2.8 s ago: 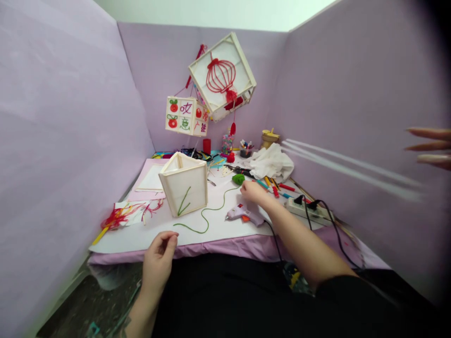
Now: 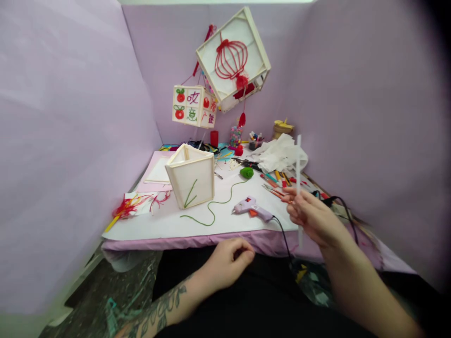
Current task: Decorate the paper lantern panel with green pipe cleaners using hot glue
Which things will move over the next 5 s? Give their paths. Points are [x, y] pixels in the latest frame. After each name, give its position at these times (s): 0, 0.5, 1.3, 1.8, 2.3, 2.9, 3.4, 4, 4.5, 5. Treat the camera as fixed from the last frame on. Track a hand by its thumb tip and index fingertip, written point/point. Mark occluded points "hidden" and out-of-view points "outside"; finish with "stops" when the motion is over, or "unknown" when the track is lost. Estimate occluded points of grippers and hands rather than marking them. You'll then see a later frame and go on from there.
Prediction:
lilac hot glue gun: [252, 207] [252, 207] [252, 207] [252, 207] [252, 207] [252, 207] [252, 207] [253, 206] [243, 202] [235, 207]
long translucent glue stick: [299, 191] [217, 214] [238, 183] [245, 183] [263, 199] [253, 204] [235, 224] hidden hidden [320, 191]
orange-handled scissors: [276, 193] [276, 190] [270, 192] [288, 189] [295, 146] [268, 197] [274, 188] [285, 189] stops
left hand: [252, 251]/[256, 253] [218, 207]/[221, 212] [219, 204]/[222, 200] [234, 209]/[237, 204] [242, 212]/[238, 208] [253, 212]/[254, 205] [225, 204]/[231, 207] [249, 225]/[250, 226] [257, 209]/[257, 206] [240, 212]/[245, 211]
right hand: [290, 195]/[285, 192] [283, 193]/[277, 189] [266, 197]/[263, 192] [269, 194]/[266, 193] [284, 152]/[288, 153] [259, 203]/[259, 207] [268, 189]/[268, 184] [263, 215]/[264, 202] [253, 213]/[261, 204] [300, 198]/[294, 201]

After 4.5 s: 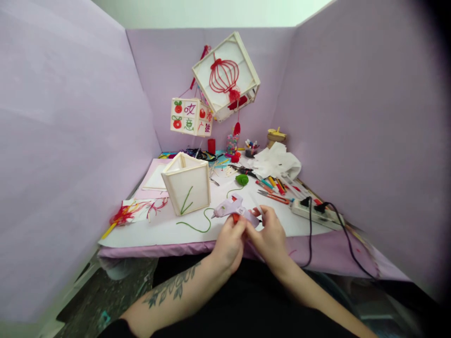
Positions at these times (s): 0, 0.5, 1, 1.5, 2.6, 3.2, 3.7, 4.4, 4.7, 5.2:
lilac hot glue gun: [235, 209] [226, 214] [229, 218] [230, 219] [229, 223] [229, 222] [233, 225] [236, 226] [234, 219] [236, 211]
long translucent glue stick: hidden [302, 199] [291, 220] [289, 225] [296, 242] [294, 235] [292, 241] [291, 246] [267, 226] [268, 218]
left hand: [247, 216]/[248, 213] [231, 219]/[237, 218] [230, 226]/[239, 225] [231, 228]/[240, 228] [230, 236]/[241, 231] [229, 234]/[241, 233] [237, 240]/[245, 243] [242, 242]/[249, 243] [241, 234]/[247, 230] [197, 225]/[197, 227]
right hand: [246, 220]/[254, 212] [285, 205]/[280, 209] [260, 217]/[260, 215] [257, 221]/[257, 216] [258, 233]/[259, 224] [258, 228]/[255, 224] [254, 232]/[255, 226] [261, 233]/[265, 232] [250, 237]/[243, 214] [235, 212]/[226, 216]

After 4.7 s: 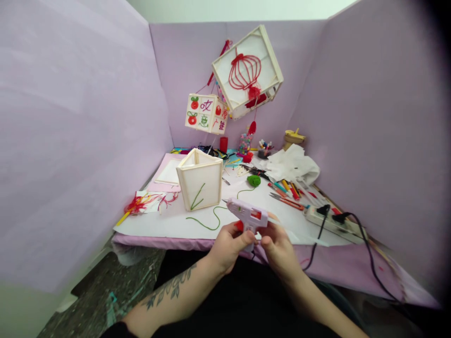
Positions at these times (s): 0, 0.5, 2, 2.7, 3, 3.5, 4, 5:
triangular wood-framed paper lantern: [200, 179] [200, 179] [204, 192] [204, 194] stops
lilac hot glue gun: [249, 219] [250, 211] [256, 208] [227, 208] [226, 206] [227, 207] [228, 208] [227, 213]
long translucent glue stick: [283, 230] [284, 221] [311, 218] [278, 217] [277, 218] [278, 218] [279, 218] [279, 222]
left hand: [254, 235]/[259, 231] [208, 221]/[207, 223] [188, 203]/[188, 211] [190, 208]/[191, 216] stops
right hand: [265, 239]/[256, 215] [249, 212]/[238, 215] [247, 211]/[241, 213] [219, 214]/[221, 214] [219, 212]/[221, 214] [220, 212]/[224, 217] [220, 214]/[224, 219] [221, 218]/[218, 216]

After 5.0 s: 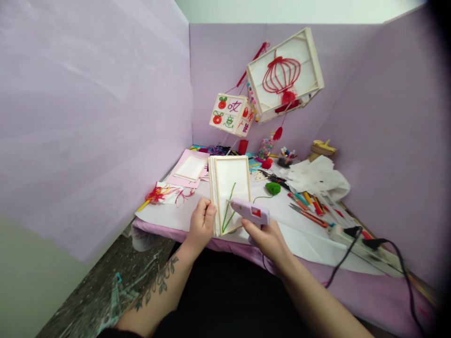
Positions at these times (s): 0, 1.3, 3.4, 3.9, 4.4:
triangular wood-framed paper lantern: [229, 194] [228, 194] hidden hidden [160, 167]
lilac hot glue gun: [251, 215] [250, 220] [283, 220] stops
long translucent glue stick: [306, 235] [307, 247] [273, 241] stops
right hand: [243, 219]/[239, 217] [242, 225]/[242, 225] [218, 228]/[220, 220] [236, 220]/[235, 221] [305, 225]/[300, 229]

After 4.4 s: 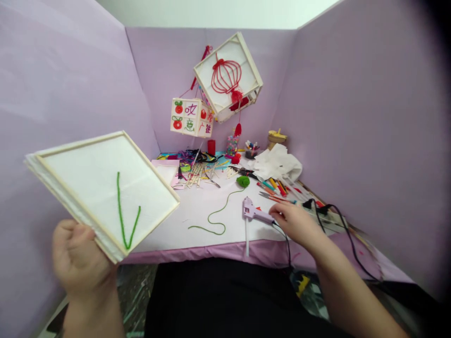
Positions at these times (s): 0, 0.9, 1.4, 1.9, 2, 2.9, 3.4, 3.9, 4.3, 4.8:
triangular wood-framed paper lantern: [106, 194] [146, 205] [150, 210] [155, 216] [157, 218] [194, 201] [194, 205] [185, 205] stops
short green pipe cleaner piece: hidden hidden hidden hidden hidden [233, 169] [198, 205] stops
left hand: [103, 227]/[96, 231] [129, 222]/[124, 229] unknown
right hand: [272, 212]/[268, 216] [274, 202]/[271, 206] [235, 175]/[236, 176] [211, 164]/[214, 162] [213, 167]/[215, 165] [238, 170]/[240, 173] [200, 205]/[203, 207] [198, 207]/[202, 211] [197, 207]/[203, 211] [199, 203]/[201, 207]

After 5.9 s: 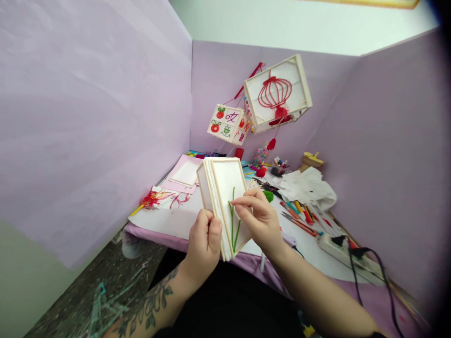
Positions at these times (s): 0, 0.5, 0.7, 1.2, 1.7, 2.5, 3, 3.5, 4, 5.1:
triangular wood-framed paper lantern: [224, 205] [225, 205] [225, 205] [225, 204] [225, 204] [226, 204] [225, 205] [226, 206] [229, 208] [233, 211]
right hand: [238, 205]/[232, 204] [240, 208]/[234, 208] [241, 208]/[234, 208] [241, 211]/[235, 211] [241, 214]/[235, 215] [246, 219]/[238, 220] [245, 221]/[236, 221] [245, 220]/[235, 217] [246, 222]/[236, 218] [257, 227]/[264, 216]

